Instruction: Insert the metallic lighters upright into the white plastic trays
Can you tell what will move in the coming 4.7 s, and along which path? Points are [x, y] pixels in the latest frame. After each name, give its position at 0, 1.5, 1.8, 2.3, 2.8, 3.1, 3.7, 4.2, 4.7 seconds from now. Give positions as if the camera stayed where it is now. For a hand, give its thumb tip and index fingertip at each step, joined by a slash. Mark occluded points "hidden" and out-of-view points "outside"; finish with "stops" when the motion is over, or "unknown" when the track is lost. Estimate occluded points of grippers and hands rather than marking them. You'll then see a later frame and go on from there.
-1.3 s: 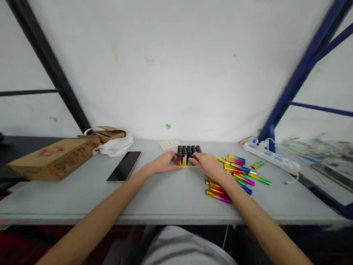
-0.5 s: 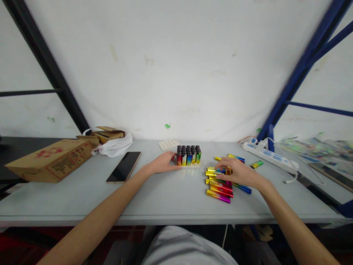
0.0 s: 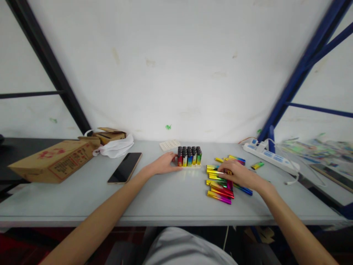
silver and gold lighter: [220, 173] [203, 157] [203, 157] [203, 156] [203, 158] [204, 154] [199, 158] stops
right hand: [219, 174]/[220, 176] [201, 151]/[206, 160] [201, 150]/[206, 160] [201, 148]/[205, 160] [201, 151]/[205, 162] [204, 144]/[199, 158] [195, 157]/[197, 158] [195, 161]/[200, 165] [236, 161]/[235, 162]

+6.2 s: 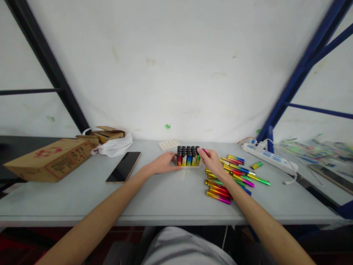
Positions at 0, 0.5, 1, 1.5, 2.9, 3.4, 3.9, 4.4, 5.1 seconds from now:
white tray filled with lighters: [189, 162] [188, 162] [188, 162] [189, 162] [189, 162] [189, 162] [195, 152] [196, 149] [196, 149]
white plastic tray: [169, 144] [169, 144] [169, 144] [169, 144] [169, 144] [169, 144] [169, 144] [175, 143] [186, 167]
silver and gold lighter: [194, 160] [194, 160] [194, 160] [194, 160] [194, 160] [194, 160] [199, 150] [201, 147] [201, 147]
magenta and gold lighter: [206, 154] [205, 155] [205, 155] [205, 155] [199, 158] [199, 159] [204, 149] [206, 146] [206, 146]
silver and gold lighter: [227, 163] [227, 163] [227, 163] [227, 163] [227, 163] [227, 163] [227, 163] [227, 163] [223, 150]
left hand: [182, 168]/[180, 161] [183, 169]/[180, 161] [182, 168]/[180, 161] [182, 169]/[180, 161] [182, 168]/[180, 161] [184, 169]/[179, 161] [190, 158]/[184, 155] [179, 149]/[174, 142] [174, 176]/[177, 169]
right hand: [197, 148]/[204, 160] [200, 154]/[206, 160] [196, 152]/[204, 160] [199, 154]/[204, 161] [201, 160]/[203, 164] [198, 164]/[202, 168] [221, 142]/[220, 153] [226, 141]/[226, 154] [216, 154]/[215, 152]

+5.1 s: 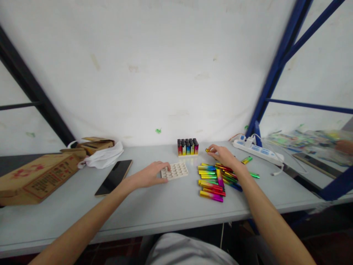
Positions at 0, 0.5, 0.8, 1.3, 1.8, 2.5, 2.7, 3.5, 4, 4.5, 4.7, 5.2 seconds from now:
white plastic tray: [175, 171] [183, 167] [184, 168] stops
silver and gold lighter: [211, 150] [204, 147] [195, 146] [193, 150] [194, 153] [194, 154] [194, 154] [185, 160] [178, 162] stops
left hand: [167, 181]/[170, 173] [179, 179]/[177, 163] [179, 179]/[177, 165] [182, 180]/[179, 164] [181, 180]/[178, 166] stops
right hand: [208, 154]/[207, 152] [200, 149]/[201, 148] [195, 143]/[193, 148] [190, 145]/[195, 154] [192, 152]/[197, 159] [190, 151]/[198, 159] [191, 153]/[198, 159] [184, 156]/[188, 162] [177, 160]/[180, 163] [195, 159]/[194, 160] [204, 175]/[205, 174] [211, 201]/[204, 199]

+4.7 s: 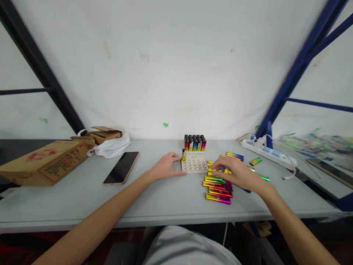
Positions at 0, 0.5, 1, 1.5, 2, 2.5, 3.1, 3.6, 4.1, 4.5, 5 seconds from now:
magenta and gold lighter: [218, 199] [218, 196] [219, 193] [210, 145] [200, 143] [198, 151] [198, 151] [197, 152] [196, 149] [190, 157] [185, 157]
right hand: [213, 172]/[213, 172] [217, 199]/[210, 196] [219, 193]/[214, 190] [208, 137]/[209, 145] [197, 140]/[194, 145] [195, 142]/[199, 154] [196, 143]/[199, 155] [195, 145]/[199, 155] [197, 140]/[189, 150] [187, 153]/[189, 157] [186, 156]/[186, 156]

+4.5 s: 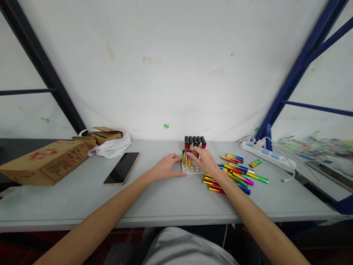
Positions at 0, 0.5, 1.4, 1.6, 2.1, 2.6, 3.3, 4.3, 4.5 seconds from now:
red and gold lighter: [229, 159] [229, 159] [226, 156] [224, 150] [208, 140] [200, 150] [201, 155] stops
right hand: [187, 154]/[189, 158] [186, 157]/[186, 157] [224, 158]/[220, 157] [220, 147]/[218, 146] [208, 139]/[209, 137] [200, 142]/[200, 151] [199, 150]/[202, 159] stops

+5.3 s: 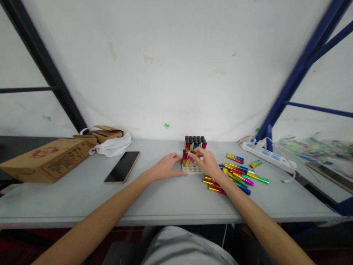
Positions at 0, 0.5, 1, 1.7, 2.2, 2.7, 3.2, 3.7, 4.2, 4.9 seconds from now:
blue and gold lighter: [216, 165] [216, 165] [216, 165] [214, 159] [209, 151] [207, 151] [205, 155] [203, 155] stops
right hand: [189, 154]/[192, 157] [182, 160]/[187, 162] [204, 155]/[204, 158] [211, 159]/[212, 159] [206, 146]/[208, 152] [199, 147]/[203, 157] [200, 154]/[204, 160] [196, 153]/[203, 160] [195, 154]/[203, 162] [196, 154]/[200, 160]

